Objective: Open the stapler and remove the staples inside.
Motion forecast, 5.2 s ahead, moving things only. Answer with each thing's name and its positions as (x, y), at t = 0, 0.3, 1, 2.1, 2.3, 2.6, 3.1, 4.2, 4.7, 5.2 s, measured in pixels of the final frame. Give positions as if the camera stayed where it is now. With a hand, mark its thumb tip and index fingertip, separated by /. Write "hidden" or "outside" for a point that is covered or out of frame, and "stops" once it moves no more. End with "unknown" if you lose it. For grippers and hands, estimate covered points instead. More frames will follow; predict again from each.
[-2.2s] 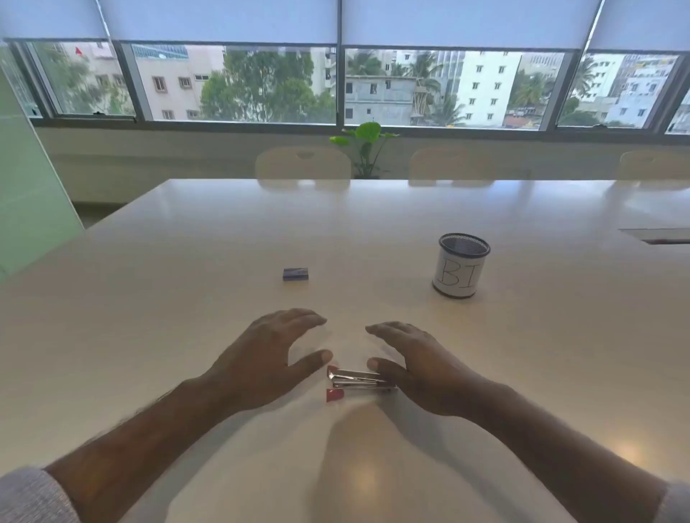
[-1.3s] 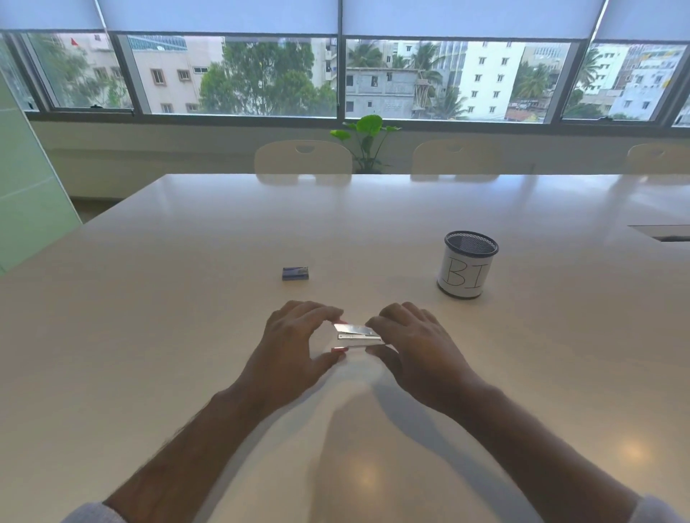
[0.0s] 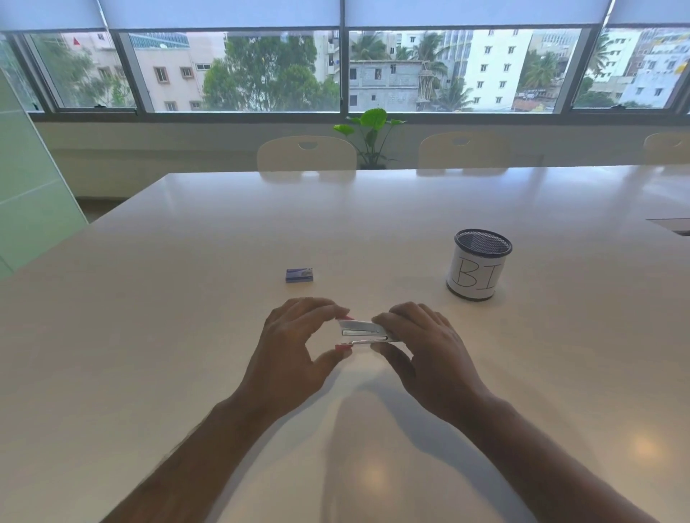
silver stapler with red tips: (368, 332) (368, 336) (371, 342) (376, 344) (375, 340) (378, 337) (387, 350) (365, 355) (371, 354) (372, 352)
left hand: (348, 346)/(347, 316) (348, 347)/(349, 319) (359, 349)/(364, 322) (348, 354)/(353, 336) (339, 345)/(341, 334) (338, 349)/(339, 330) (357, 356)/(361, 336) (360, 366)/(361, 346) (353, 363)/(355, 344) (343, 354)/(347, 338)
right hand: (378, 343)/(374, 325) (377, 346)/(373, 331) (372, 353)/(364, 322) (404, 310)/(393, 304) (420, 307)/(410, 294) (427, 316)/(414, 318) (352, 337)/(356, 346) (366, 353)/(358, 360) (383, 352)/(376, 355) (380, 343)/(386, 338)

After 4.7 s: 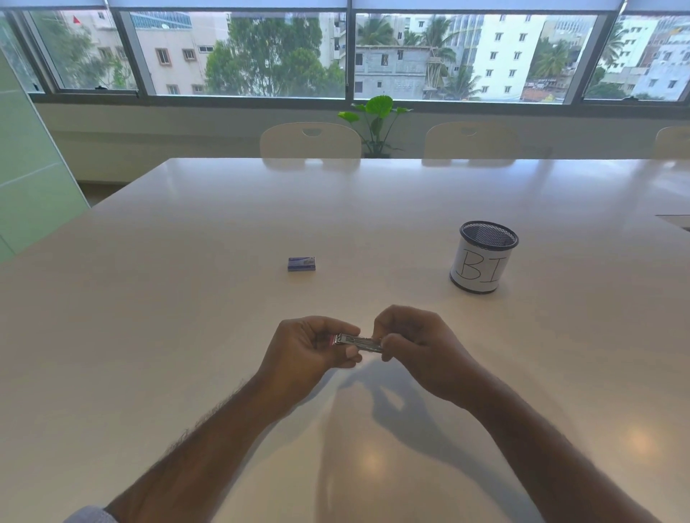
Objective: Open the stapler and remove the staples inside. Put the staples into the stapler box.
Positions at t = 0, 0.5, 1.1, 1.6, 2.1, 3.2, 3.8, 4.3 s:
silver stapler with red tips: (373, 345) (374, 342) (374, 337) (377, 318) (376, 319) (372, 368) (388, 368) (388, 368)
small piece of staples: hidden hidden hidden hidden hidden hidden (354, 328) (363, 312)
left hand: (354, 353)/(357, 334) (345, 344)/(349, 328) (341, 335)/(351, 314) (339, 332)/(343, 305) (336, 331)/(340, 310) (315, 337)/(317, 336) (355, 318)/(359, 330) (363, 305)/(364, 325)
right hand: (385, 343)/(377, 346) (382, 334)/(388, 329) (386, 341)/(378, 348) (382, 326)/(379, 310) (385, 331)/(379, 307) (369, 380)/(367, 361) (356, 329)/(352, 323) (364, 310)/(365, 313)

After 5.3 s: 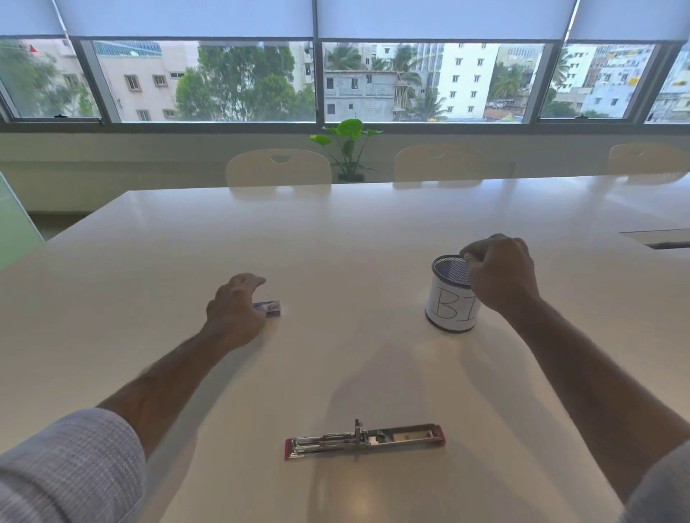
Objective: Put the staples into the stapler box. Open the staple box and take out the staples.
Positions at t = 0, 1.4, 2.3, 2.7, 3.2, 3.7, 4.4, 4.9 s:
small blue staple box: (267, 310) (323, 371) (339, 373) (342, 375) (351, 368) (345, 370) (343, 366) (337, 371)
left hand: (262, 307)/(262, 282) (335, 416)/(321, 369) (326, 406)/(326, 374) (318, 407)/(326, 379) (321, 410)/(321, 402) (302, 387)/(299, 366) (314, 397)/(310, 371) (307, 395)/(299, 382)
right hand: (475, 254)/(462, 255) (328, 378)/(336, 368) (353, 366)/(343, 372) (358, 365)/(347, 369) (366, 361)/(353, 366) (360, 366)/(349, 370) (359, 362)/(349, 366) (350, 370)/(350, 366)

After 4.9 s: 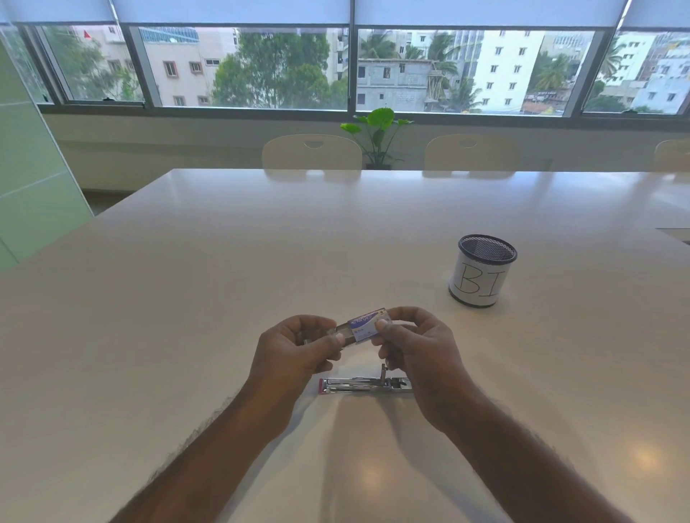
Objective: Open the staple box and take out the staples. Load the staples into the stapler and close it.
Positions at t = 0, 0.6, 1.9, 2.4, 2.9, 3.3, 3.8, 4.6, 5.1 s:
silver stapler with red tips: (386, 385) (386, 385) (386, 385) (386, 385) (386, 385) (386, 385) (386, 385) (360, 384) (360, 386)
small blue staple box: (368, 325) (368, 323) (358, 317) (339, 292) (322, 290) stops
strip of metal staples: hidden (341, 335) hidden (286, 319) (294, 320) (298, 302) (321, 311) (363, 377) (359, 382)
left hand: (342, 339)/(336, 328) (346, 331)/(337, 323) (344, 320)/(347, 333) (286, 328)/(293, 301) (287, 316)/(286, 296) (295, 293)/(294, 273) (316, 305)/(321, 278) (336, 397)/(336, 380) (332, 397)/(333, 381)
right hand: (380, 322)/(380, 320) (381, 320)/(380, 317) (369, 320)/(371, 304) (343, 301)/(352, 289) (324, 295)/(332, 282) (318, 284)/(318, 293) (328, 319)/(327, 313) (366, 381)/(359, 380) (372, 384)/(362, 387)

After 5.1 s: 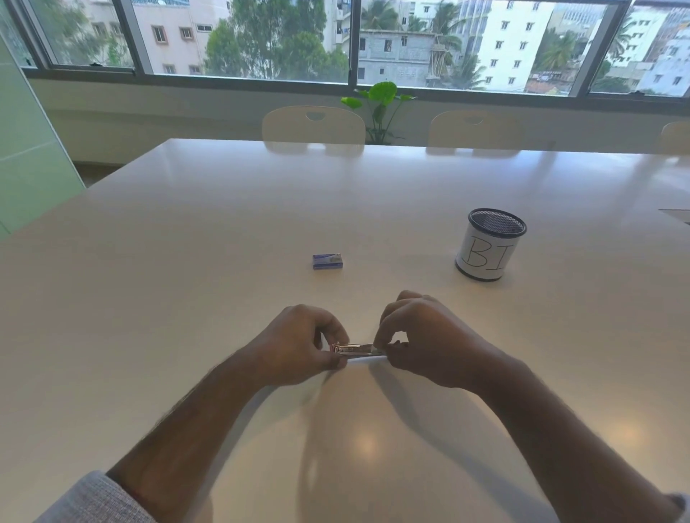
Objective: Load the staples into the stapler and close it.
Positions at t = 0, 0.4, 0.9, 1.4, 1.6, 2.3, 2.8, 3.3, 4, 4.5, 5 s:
silver stapler with red tips: (371, 352) (370, 348) (370, 348) (370, 346) (370, 345) (373, 347) (344, 347) (374, 344) (377, 344) (383, 340) (356, 338)
strip of metal staples: (371, 347) (370, 344) (371, 343) (365, 344) (362, 345) (354, 346) hidden hidden hidden hidden hidden
left hand: (344, 362)/(344, 346) (346, 353)/(356, 347) (345, 350)/(361, 338) (347, 353)/(354, 344) (345, 352)/(359, 346) (347, 351)/(360, 346) (348, 352)/(361, 350) (348, 352)/(361, 344) (349, 354)/(351, 347) (339, 343)/(345, 335) (340, 343)/(346, 334)
right hand: (384, 349)/(374, 352) (384, 345)/(373, 347) (383, 348)/(373, 347) (376, 334)/(367, 323) (380, 344)/(368, 338) (366, 351)/(349, 345) (350, 367)/(335, 350) (389, 337)/(379, 326) (371, 351)/(366, 334) (407, 346)/(409, 342) (355, 332)/(375, 336)

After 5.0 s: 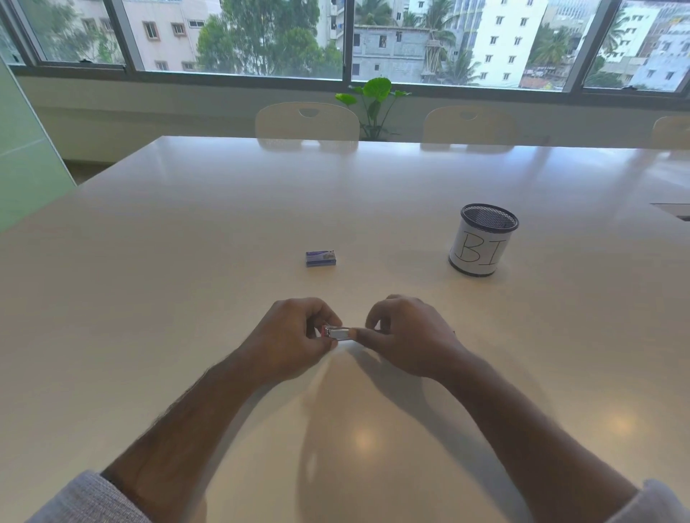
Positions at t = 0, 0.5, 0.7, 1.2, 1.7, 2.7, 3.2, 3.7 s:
silver stapler with red tips: (349, 334) (375, 336) (381, 335) (368, 316) (371, 297) (372, 312) (378, 338) (379, 348)
left hand: (332, 340)/(338, 331) (328, 336)/(336, 328) (330, 332)/(337, 326) (344, 318)/(348, 309) (352, 321)/(337, 260) (354, 329)/(356, 292) (366, 354)/(363, 325) (368, 369)/(364, 328)
right hand: (347, 329)/(367, 332) (402, 354)/(397, 334) (424, 341)/(404, 319) (370, 304)/(365, 276) (368, 311)/(363, 265) (372, 326)/(358, 299) (379, 352)/(369, 333) (378, 366)/(370, 341)

